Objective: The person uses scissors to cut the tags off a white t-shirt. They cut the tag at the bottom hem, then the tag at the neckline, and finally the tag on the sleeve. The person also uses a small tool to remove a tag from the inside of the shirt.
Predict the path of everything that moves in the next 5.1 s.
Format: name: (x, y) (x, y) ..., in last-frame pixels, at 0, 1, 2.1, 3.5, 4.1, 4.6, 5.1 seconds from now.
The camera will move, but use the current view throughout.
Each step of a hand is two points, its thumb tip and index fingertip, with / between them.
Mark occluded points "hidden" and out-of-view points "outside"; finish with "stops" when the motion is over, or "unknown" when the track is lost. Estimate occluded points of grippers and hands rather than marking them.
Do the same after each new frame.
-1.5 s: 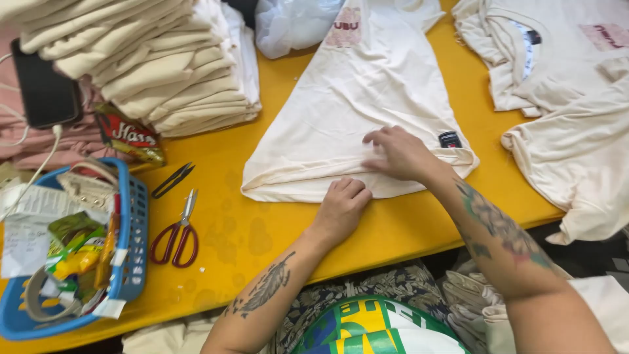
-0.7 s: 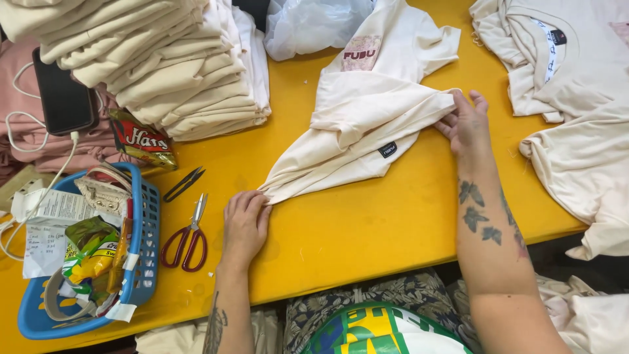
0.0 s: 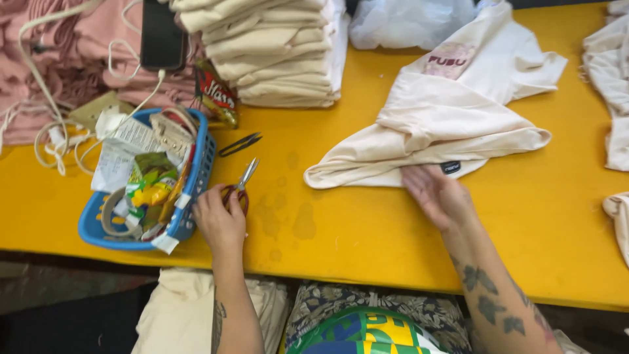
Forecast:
red-handled scissors: (240, 189) (272, 177) stops
left hand: (235, 193)/(225, 186) (135, 178)/(148, 169) (141, 182)/(143, 184) (202, 164)/(207, 158) (444, 350)/(454, 343) (424, 331)/(440, 336) (267, 197)/(258, 185)
right hand: (427, 167)/(418, 159) (420, 155)/(428, 148) (422, 152)/(424, 149) (420, 152)/(425, 149) (421, 154)/(427, 151) (421, 152)/(429, 146) (427, 153)/(435, 145)

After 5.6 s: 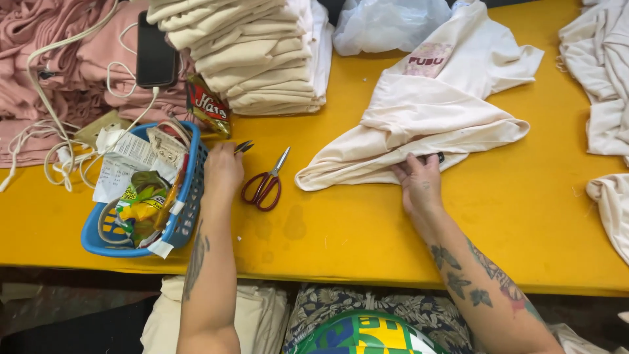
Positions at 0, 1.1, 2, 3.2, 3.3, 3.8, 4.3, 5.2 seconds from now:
black thread snips: (241, 148) (390, 160) (392, 159) (394, 156) (394, 156) (395, 154) (390, 152) (388, 153)
left hand: (240, 157)/(236, 148) (387, 162)/(398, 147) (389, 164)/(395, 149) (389, 158)/(396, 149) (387, 158)/(395, 149) (393, 159)/(400, 144) (387, 155)/(394, 143) (387, 158)/(395, 142)

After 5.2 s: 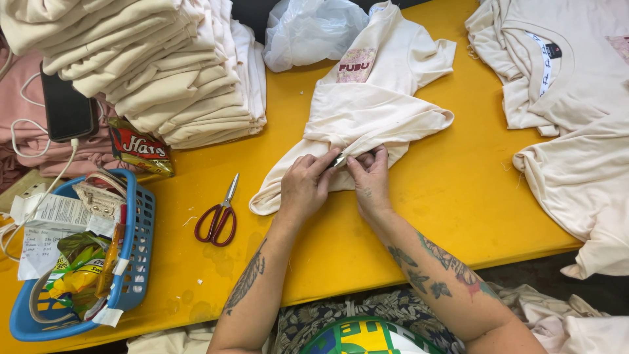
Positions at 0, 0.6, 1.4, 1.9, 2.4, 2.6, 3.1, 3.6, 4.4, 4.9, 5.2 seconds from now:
white FUBU t-shirt: (370, 108) (368, 107) (367, 107) (367, 107) (368, 106) (368, 106) (364, 112) (370, 118) (361, 121) stops
black thread snips: (335, 162) (334, 157) (338, 159) (328, 162) (326, 158) (311, 155) (280, 150) (281, 168) (220, 188) (233, 185) (241, 168)
left hand: (333, 168)/(337, 152) (329, 162)/(334, 149) (332, 164)/(338, 151) (326, 167)/(330, 152) (329, 165)/(332, 149) (321, 160)/(324, 145) (290, 152)/(288, 146) (291, 165)/(291, 161) (238, 181)/(231, 183) (249, 179)/(238, 162) (252, 166)/(251, 160)
right hand: (346, 155)/(365, 139) (346, 155)/(364, 140) (344, 157)/(361, 138) (345, 155)/(361, 140) (345, 155)/(361, 142) (357, 150)/(364, 143) (430, 121)/(406, 110) (487, 158)/(492, 149) (510, 162)/(517, 154) (515, 147)/(512, 148) (493, 148)/(492, 142)

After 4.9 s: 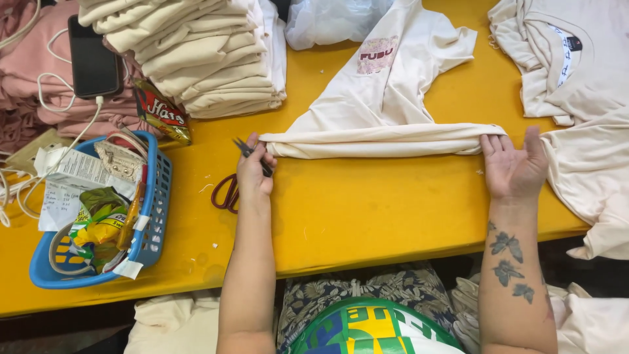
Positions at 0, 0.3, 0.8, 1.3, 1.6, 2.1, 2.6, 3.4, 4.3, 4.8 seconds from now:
white FUBU t-shirt: (383, 93) (384, 96) (383, 100) (382, 119) (384, 118) (385, 115) (384, 117) (381, 128) stops
black thread snips: (251, 155) (260, 138) (248, 150) (265, 185) (264, 190) (247, 189) (260, 187) (250, 201) (238, 193) (240, 205)
left hand: (267, 150)/(256, 134) (272, 137)/(270, 131) (267, 149)/(265, 150) (289, 187)/(279, 179) (284, 189)/(282, 186) (268, 190)/(271, 186) (282, 188)/(286, 177) (269, 198)/(266, 200) (257, 192)/(256, 194) (260, 205)/(262, 203)
right hand: (535, 127)/(528, 135) (511, 131)/(509, 126) (546, 120)/(526, 130) (547, 124)/(525, 133) (526, 144)/(521, 145) (505, 175)/(518, 167) (528, 177)/(530, 149) (513, 193)/(520, 192) (503, 203)/(516, 201) (501, 207)/(507, 193)

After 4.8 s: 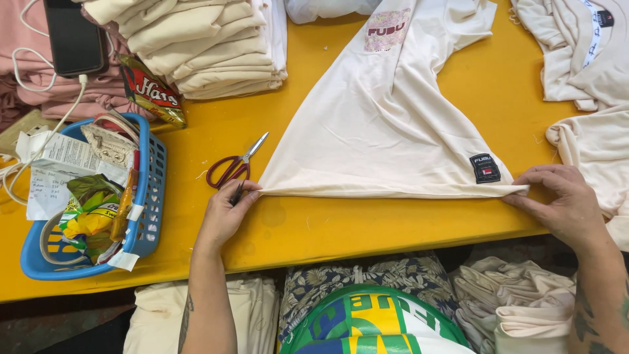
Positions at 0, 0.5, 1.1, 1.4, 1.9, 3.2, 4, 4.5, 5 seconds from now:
white FUBU t-shirt: (386, 110) (386, 107) (391, 107) (388, 110) (383, 106) (365, 99) (365, 94) stops
red-handled scissors: (240, 162) (240, 162) (240, 162) (240, 162) (240, 162) (226, 163) (322, 166) (322, 167) (314, 169)
black thread snips: (237, 193) (237, 193) (214, 169) (209, 169) (218, 163) (215, 116) stops
left hand: (257, 193)/(259, 190) (258, 195)/(259, 192) (234, 165)/(232, 167) (235, 164)/(233, 165) (242, 162)/(238, 159) (230, 181)/(220, 173) (307, 190)/(310, 162) (308, 189)/(309, 163) (302, 190)/(303, 163)
right hand: (510, 196)/(518, 182) (516, 197)/(517, 182) (528, 157)/(534, 145) (516, 166)/(509, 167) (499, 166)/(482, 161) (353, 150)/(356, 141) stops

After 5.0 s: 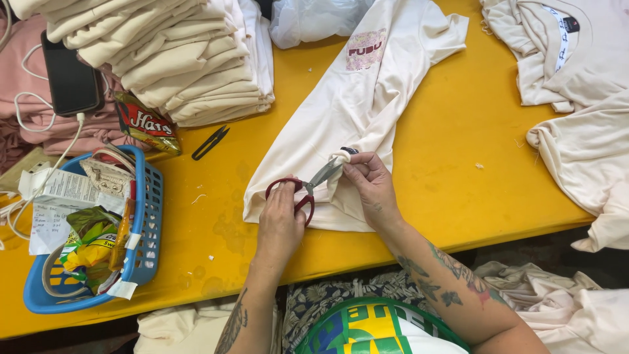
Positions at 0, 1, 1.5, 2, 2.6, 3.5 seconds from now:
white FUBU t-shirt: (349, 113) (349, 112) (349, 110) (340, 129) (316, 148) (321, 147)
red-handled scissors: (305, 190) (305, 195) (306, 194) (200, 187) (197, 193) (197, 193)
left hand: (296, 210)/(295, 183) (297, 213)/(295, 191) (299, 211)/(296, 190) (208, 199)/(190, 197) (229, 174)/(228, 168) (268, 127)/(259, 116)
right hand: (346, 165)/(348, 160) (348, 167)/(349, 161) (347, 166)/(349, 160) (293, 262)/(278, 245) (354, 117)/(355, 109) (328, 138)/(327, 132)

